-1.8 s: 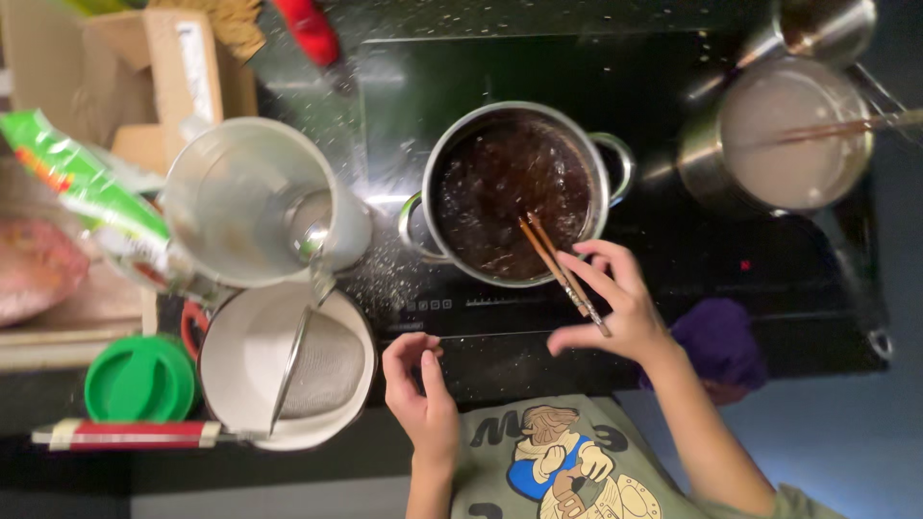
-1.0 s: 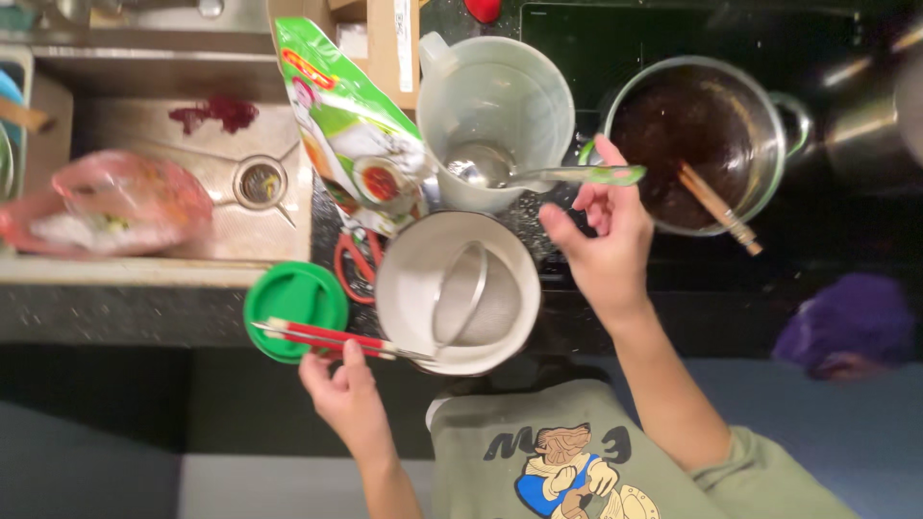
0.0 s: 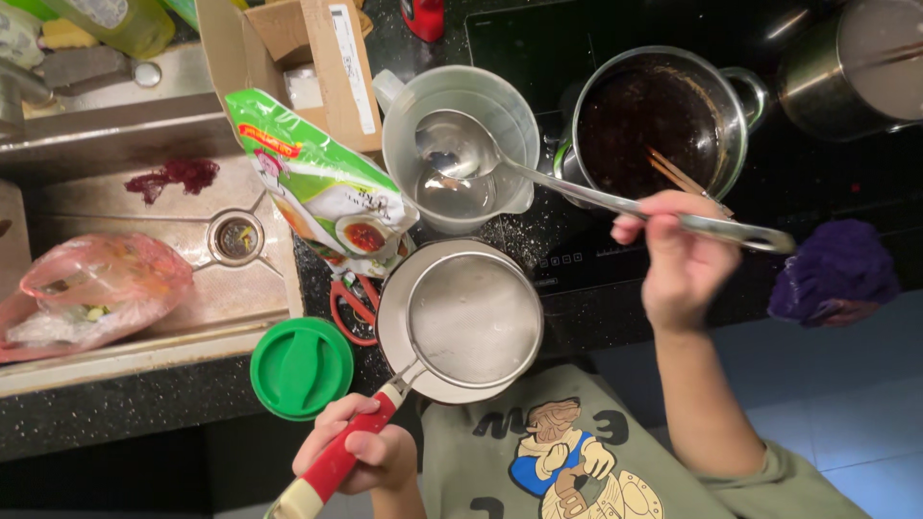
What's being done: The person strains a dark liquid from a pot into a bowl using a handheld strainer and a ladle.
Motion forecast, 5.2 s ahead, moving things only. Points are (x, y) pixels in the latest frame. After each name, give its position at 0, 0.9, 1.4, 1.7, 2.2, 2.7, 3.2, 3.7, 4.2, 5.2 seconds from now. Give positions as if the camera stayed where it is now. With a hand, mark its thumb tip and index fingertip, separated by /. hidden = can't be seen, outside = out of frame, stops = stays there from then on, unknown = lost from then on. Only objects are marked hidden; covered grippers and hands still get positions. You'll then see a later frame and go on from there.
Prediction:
mesh strainer with red handle: (467, 326) (447, 326) (480, 316) (490, 300) (488, 285) (464, 258) (442, 216) (470, 205) (470, 205) (425, 199)
steel ladle: (562, 186) (507, 207) (560, 215) (624, 262) (736, 366) (686, 405) (631, 403) (594, 386) (554, 339) (519, 348)
clear plastic measuring jug: (459, 147) (461, 157) (531, 163) (621, 214) (712, 290) (662, 365) (598, 388) (551, 382) (500, 365) (490, 340)
white bowl with dark rim: (459, 320) (459, 320) (459, 320) (488, 311) (490, 297) (468, 271) (443, 228) (460, 204) stops
left hand: (347, 425)/(328, 425) (382, 393)/(343, 399) (412, 379)/(365, 358) (442, 371)/(428, 346) (440, 353)/(424, 327) (435, 317)/(409, 297) (412, 279)/(395, 275) (405, 309)/(407, 292) (395, 378)/(385, 329) (359, 324)/(338, 294)
right hand: (659, 220)/(646, 213) (498, 200)/(529, 143) (568, 238)/(596, 162) (631, 295)/(661, 213) (744, 387)/(753, 293) (703, 433)/(706, 346) (648, 430)/(644, 347) (600, 408)/(596, 334) (563, 357)/(544, 294) (519, 251)/(509, 238)

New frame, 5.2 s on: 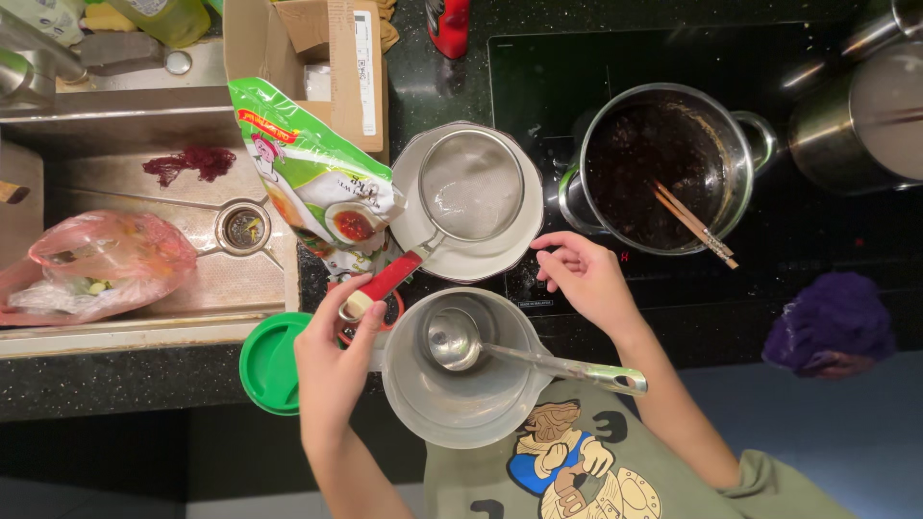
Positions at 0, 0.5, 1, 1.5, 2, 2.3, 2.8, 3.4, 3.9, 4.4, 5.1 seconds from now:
mesh strainer with red handle: (466, 192) (478, 146) (482, 233) (513, 300) (473, 306) (451, 319) (474, 326) (463, 344) (451, 351) stops
steel ladle: (528, 359) (528, 359) (528, 359) (592, 290) (589, 311) (623, 324) (675, 256) (615, 244) (591, 253) (672, 277) (815, 239)
left hand: (383, 308)/(366, 277) (348, 306)/(323, 282) (188, 487)/(229, 447) (321, 495)/(290, 443) (199, 472)/(247, 430) (147, 489)/(167, 458) (201, 436)/(230, 403) (267, 475)/(229, 410) outside/(397, 514) (611, 441)/(610, 426) (705, 291)/(723, 260)
right hand: (541, 258)/(533, 245) (573, 258)/(563, 248) (648, 273)/(635, 263) (599, 313)/(619, 265) (613, 314)/(597, 311) (744, 363)/(697, 334) (867, 340)/(805, 323) (764, 316)/(721, 298) (735, 311)/(702, 298) (843, 401)/(774, 380) outside/(910, 259)

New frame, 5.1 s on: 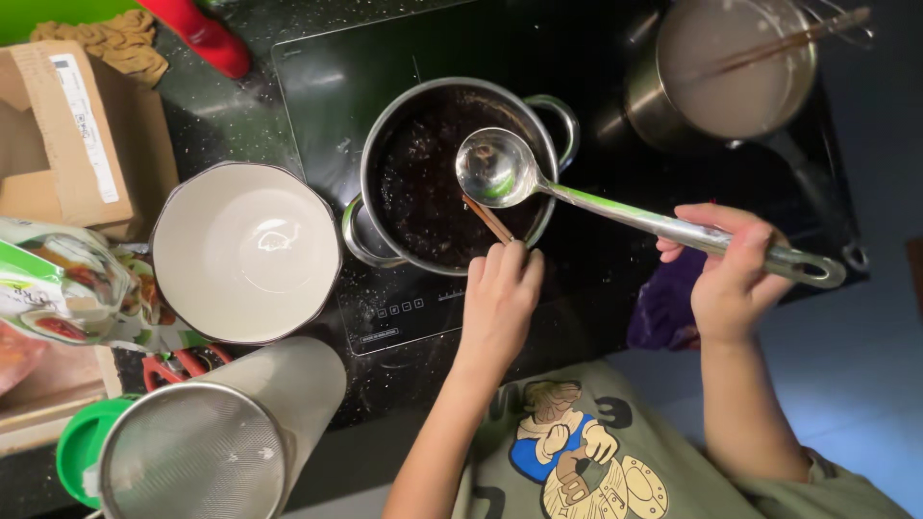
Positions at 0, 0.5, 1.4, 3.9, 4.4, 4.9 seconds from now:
pair of wooden chopsticks: (493, 223) (407, 195) (380, 203) (361, 268) stops
steel ladle: (613, 211) (578, 195) (570, 234) (549, 254) (532, 246) (499, 258)
left hand: (527, 283)/(536, 248) (395, 246)/(389, 229) (358, 247)/(350, 232) outside outside outside/(173, 489)
right hand: (765, 230)/(694, 219) (624, 251)/(608, 228) (691, 269)/(635, 268) (717, 293)/(661, 300) (712, 305)/(658, 314) (730, 345)/(670, 362)

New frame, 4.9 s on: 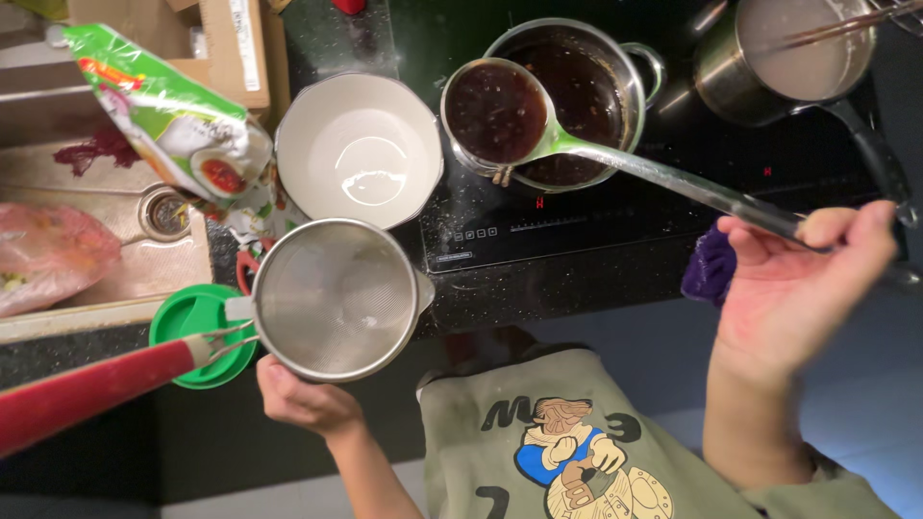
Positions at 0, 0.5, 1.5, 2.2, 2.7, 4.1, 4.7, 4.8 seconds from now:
pair of wooden chopsticks: (503, 174) (503, 174) (503, 174) (502, 159) (501, 147) (475, 116) stops
steel ladle: (635, 166) (549, 240) (476, 333) (599, 186) (662, 199) (646, 181) (630, 165) (621, 166)
left hand: (273, 369)/(300, 353) (286, 385)/(320, 370) (332, 390)/(359, 381) (510, 313)/(504, 311) (478, 199)/(463, 192) (498, 246)/(494, 247) (492, 301)/(492, 299) (488, 311)/(485, 307)
right hand: (880, 230)/(811, 252) (803, 257)/(744, 306) (664, 490)/(597, 407) (810, 253)/(747, 275) (837, 241)/(767, 252) (828, 212)/(773, 225) (872, 187)/(802, 228) (877, 180)/(808, 226)

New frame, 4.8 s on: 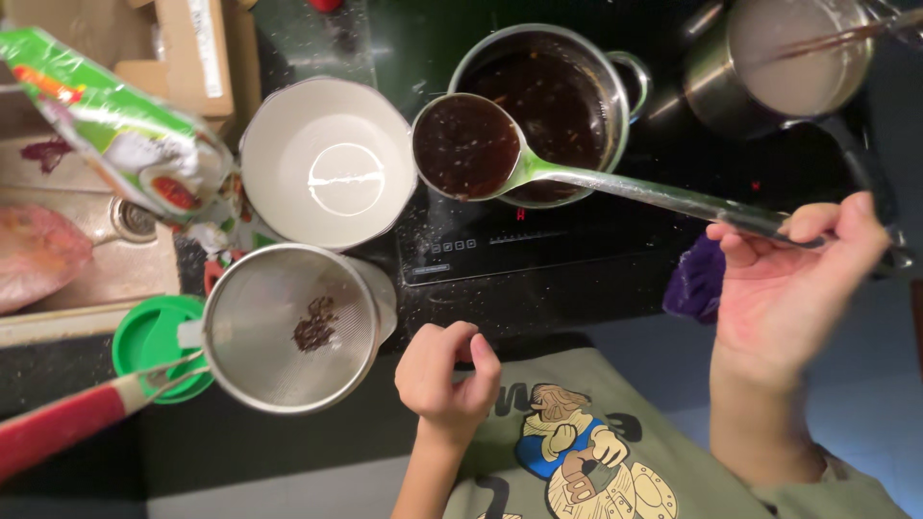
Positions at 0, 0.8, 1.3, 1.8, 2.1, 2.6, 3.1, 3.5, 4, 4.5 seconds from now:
steel ladle: (613, 185) (500, 256) (485, 296) (498, 274) (557, 219) (642, 194) (638, 196) (640, 187) (675, 173) (669, 176)
left hand: (473, 330)/(470, 326) (371, 395)/(370, 388) (355, 383)/(339, 377) (382, 388)/(367, 383) (454, 371)/(444, 363) (563, 266)/(555, 252) (576, 253)/(570, 239) (557, 252)/(550, 240) (551, 255)/(545, 243) (543, 265)/(537, 253)
right hand: (866, 213)/(797, 255) (723, 220)/(666, 279) (690, 349)/(614, 329) (713, 271)/(636, 294) (778, 241)/(711, 274) (800, 226)/(736, 234) (782, 212)/(725, 227) (797, 204)/(749, 220) (878, 194)/(813, 218) (901, 189)/(834, 224)

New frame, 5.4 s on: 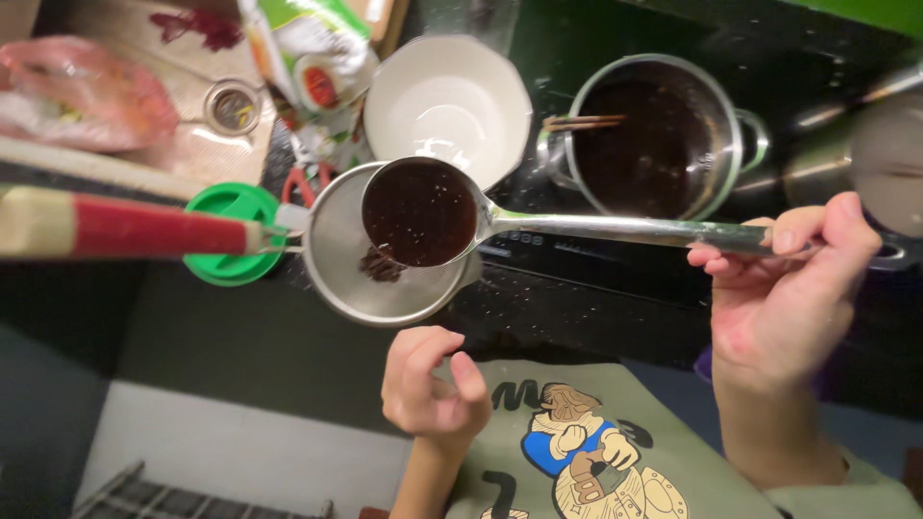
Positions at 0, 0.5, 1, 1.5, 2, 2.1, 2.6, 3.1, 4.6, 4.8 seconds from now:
steel ladle: (584, 226) (547, 256) (557, 260) (691, 226) (720, 263) (716, 263) (696, 249) (741, 235) (597, 222) (576, 238)
left hand: (459, 347)/(451, 331) (411, 357)/(404, 345) (434, 350)/(426, 339) (562, 332)/(565, 320) (612, 272)/(612, 273) (613, 271)/(612, 272) (607, 269)/(606, 270) (608, 275)/(608, 277) (484, 370)/(480, 353) (449, 371)/(448, 361)
right hand: (847, 214)/(788, 269) (779, 294)/(684, 283) (771, 326)/(702, 306) outside/(860, 325) (888, 326)/(802, 324) (880, 321)/(802, 321) (870, 296)/(813, 304) outside/(885, 312) (872, 194)/(800, 251) (830, 224)/(735, 257)

